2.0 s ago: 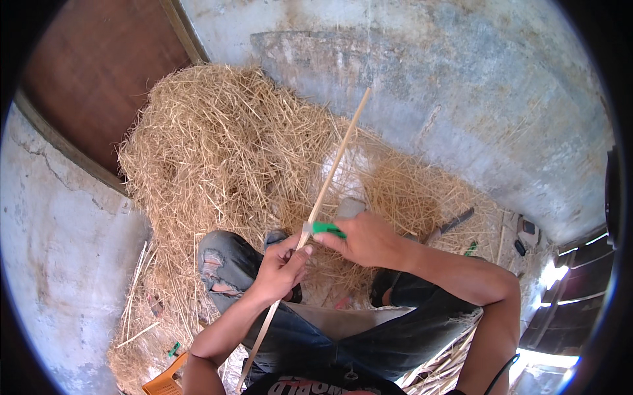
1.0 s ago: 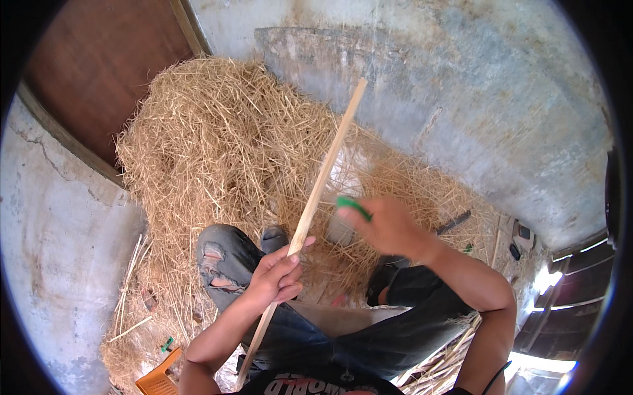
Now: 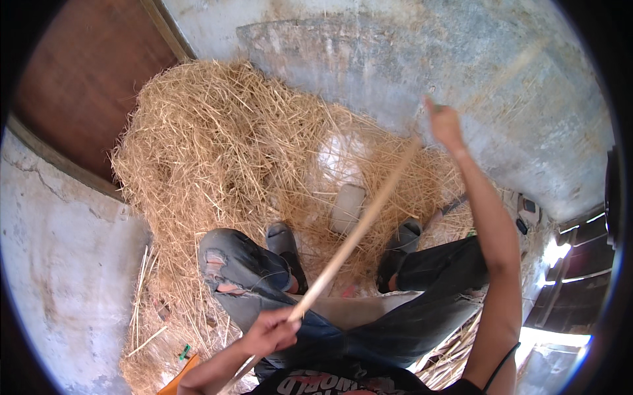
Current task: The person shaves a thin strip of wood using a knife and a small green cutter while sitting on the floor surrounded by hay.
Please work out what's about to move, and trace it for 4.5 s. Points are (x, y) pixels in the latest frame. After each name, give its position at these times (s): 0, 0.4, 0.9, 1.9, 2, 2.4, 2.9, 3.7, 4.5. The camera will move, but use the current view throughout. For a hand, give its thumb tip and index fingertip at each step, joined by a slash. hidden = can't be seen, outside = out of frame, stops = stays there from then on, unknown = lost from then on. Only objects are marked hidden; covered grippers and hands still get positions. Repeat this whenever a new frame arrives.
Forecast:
long bamboo strip: (316, 289) (297, 234) (304, 229) (299, 246) (305, 239) (304, 248) (309, 292) (308, 275) (304, 269)
small green cutter: (353, 180) (366, 160) (326, 216) (364, 165) (340, 203) (334, 206) (454, 115) (383, 156) (385, 139)
left hand: (295, 317)/(308, 299) (287, 265)/(310, 253) (301, 243)/(321, 240) (291, 274)/(312, 269) (296, 264)/(317, 260) (303, 270)/(316, 267) (294, 325)/(309, 321) (299, 299)/(314, 293) (298, 306)/(309, 296)
right hand: (425, 105)/(431, 127) (361, 164)/(378, 181) (323, 226)/(343, 220) (360, 170)/(380, 185) (334, 208)/(356, 213) (329, 215)/(352, 214) (440, 111)/(448, 135) (373, 163)/(389, 178) (387, 133)/(398, 150)

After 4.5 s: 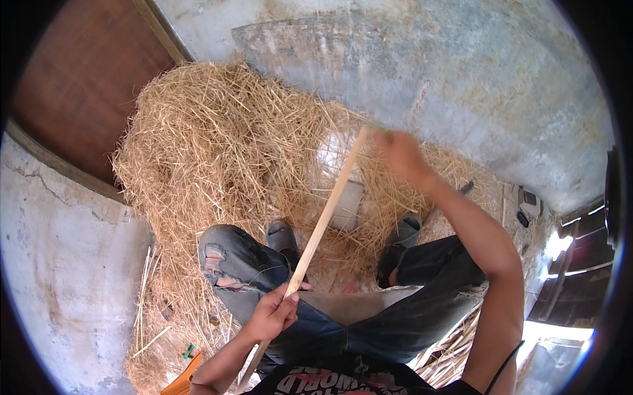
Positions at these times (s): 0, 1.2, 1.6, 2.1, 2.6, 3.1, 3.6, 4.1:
long bamboo strip: (304, 263) (306, 229) (329, 294) (312, 221) (321, 244) (311, 223) (294, 261) (311, 220)
small green cutter: (382, 133) (328, 211) (457, 110) (347, 189) (388, 141) (334, 212) (437, 111) (329, 222)
left hand: (297, 300)/(309, 290) (306, 239)/(309, 223) (311, 304)/(315, 284) (311, 244)/(309, 223) (318, 263)/(313, 247) (316, 240)/(312, 223) (294, 292)/(288, 270) (314, 245)/(302, 223)
right hand: (384, 127)/(396, 145) (324, 220)/(338, 213) (446, 105)/(451, 128) (342, 196)/(349, 193) (378, 146)/(387, 161) (331, 219)/(346, 215) (433, 115)/(437, 136) (327, 232)/(341, 229)

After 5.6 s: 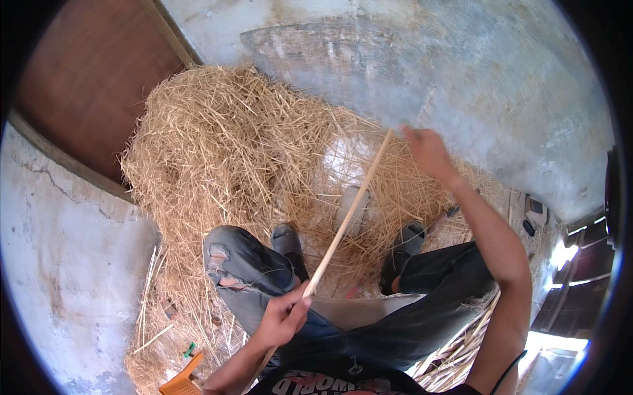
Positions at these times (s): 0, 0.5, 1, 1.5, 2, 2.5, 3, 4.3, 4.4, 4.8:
long bamboo strip: (316, 276) (299, 234) (313, 225) (308, 267) (295, 254) (311, 232) (309, 245) (301, 239) (303, 236) (306, 272)
small green cutter: (407, 127) (358, 177) (330, 229) (375, 150) (396, 136) (327, 226) (331, 228) (329, 220) (321, 234) (372, 152)
left hand: (306, 299)/(313, 279) (289, 255)/(310, 252) (311, 240)/(321, 225) (300, 283)/(312, 267) (282, 273)/(304, 261) (301, 234)/(318, 241) (300, 249)/(320, 243) (292, 242)/(315, 243) (297, 238)/(315, 247) (296, 277)/(319, 273)
right hand: (404, 130)/(416, 155) (356, 184)/(362, 180) (326, 239)/(346, 234) (367, 156)/(384, 168) (392, 144)/(397, 143) (321, 236)/(343, 235) (329, 232)/(340, 224) (321, 229)/(334, 226) (315, 244)/(332, 238) (370, 154)/(385, 174)

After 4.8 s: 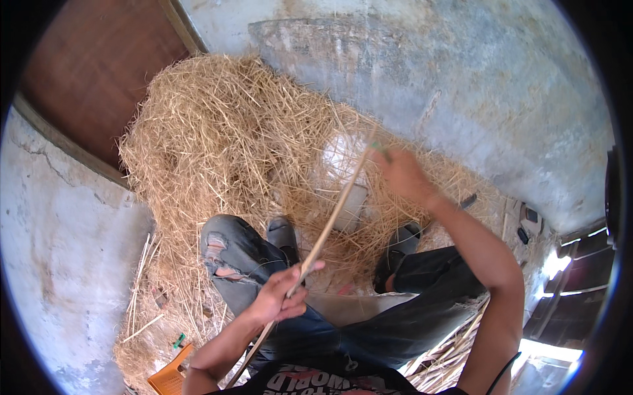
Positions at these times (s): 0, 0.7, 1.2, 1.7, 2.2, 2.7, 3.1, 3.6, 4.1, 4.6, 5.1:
long bamboo strip: (308, 265) (307, 239) (327, 292) (312, 256) (322, 234) (313, 232) (306, 257) (304, 217) (133, 108) (290, 106) (307, 130)
small green cutter: (379, 149) (330, 225) (444, 114) (388, 145) (355, 184) (341, 200) (438, 118) (395, 176) (379, 173) (378, 177) (398, 162)
left hand: (297, 269)/(320, 266) (296, 256)/(316, 244) (295, 306)/(314, 295) (296, 282)/(312, 266) (309, 272)/(323, 252) (312, 263)/(321, 245) (297, 293)/(309, 273) (291, 241)/(305, 222) (149, 100)/(143, 77) (301, 115)/(296, 106) (308, 117)/(310, 107)
right hand: (377, 150)/(390, 171) (324, 232)/(338, 229) (439, 114)/(445, 136) (365, 156)/(372, 162) (336, 203)/(343, 197) (337, 202)/(347, 202) (429, 122)/(433, 136) (399, 189)/(406, 183) (383, 183)/(391, 181) (382, 188)/(390, 186) (400, 170)/(408, 167)

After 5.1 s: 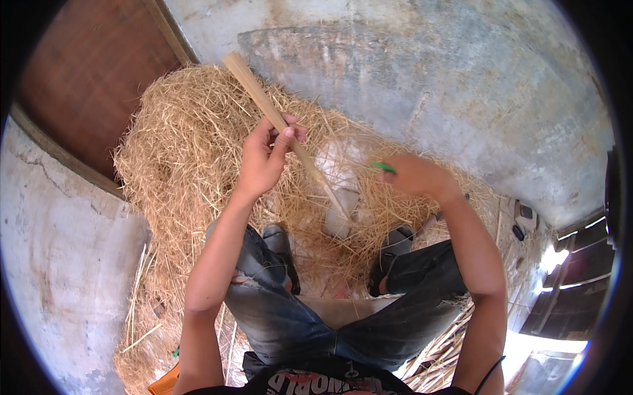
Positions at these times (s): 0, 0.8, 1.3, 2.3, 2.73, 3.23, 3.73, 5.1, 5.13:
long bamboo strip: (292, 140) (289, 118) (275, 114) (284, 125) (278, 131) (280, 132) (285, 129) (277, 130) (276, 129)
small green cutter: (383, 167) (424, 303) stops
machete with dark blade: (437, 216) (437, 216) (438, 214) (448, 111) (340, 173) (396, 159) (407, 178) (353, 229) (363, 212)
left hand: (292, 128)/(294, 117) (290, 113)/(292, 111) (281, 111)/(282, 109) (286, 121)/(286, 116) (283, 129)/(282, 122) (281, 129)/(279, 126) (285, 126)/(281, 128) (281, 122)/(279, 119) (278, 122)/(276, 119)
right hand: (386, 174)/(394, 171) (426, 252)/(437, 250) (416, 224)/(420, 227) (452, 143)/(444, 153) (371, 197)/(354, 228) (405, 209)/(376, 236) (419, 224)/(385, 245) (376, 242)/(357, 265) (385, 236)/(363, 259)

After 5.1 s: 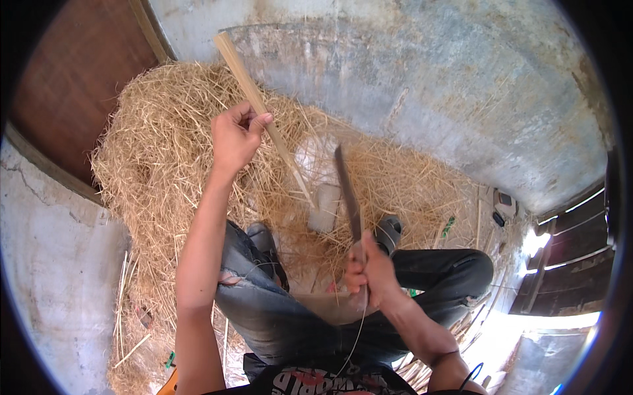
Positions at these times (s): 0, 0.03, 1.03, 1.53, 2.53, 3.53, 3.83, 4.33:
long bamboo strip: (269, 122) (268, 122) (278, 121) (281, 137) (288, 122) (303, 119) (301, 115) (297, 114)
machete with dark blade: (353, 217) (363, 200) (362, 214) (347, 245) (358, 191) (342, 207) (406, 160) (432, 143)
left hand: (273, 114)/(270, 112) (270, 114)/(267, 112) (280, 119)/(281, 114) (284, 136)/(285, 131) (299, 117)/(289, 112) (308, 119)/(296, 121) (308, 112)/(300, 113) (305, 110)/(296, 111)
right hand: (371, 231)/(354, 255) (380, 224)/(360, 249) (377, 232)/(359, 255) (358, 256)/(346, 278) (370, 233)/(353, 257) (366, 234)/(354, 262) (370, 243)/(351, 254) (402, 218)/(368, 233)

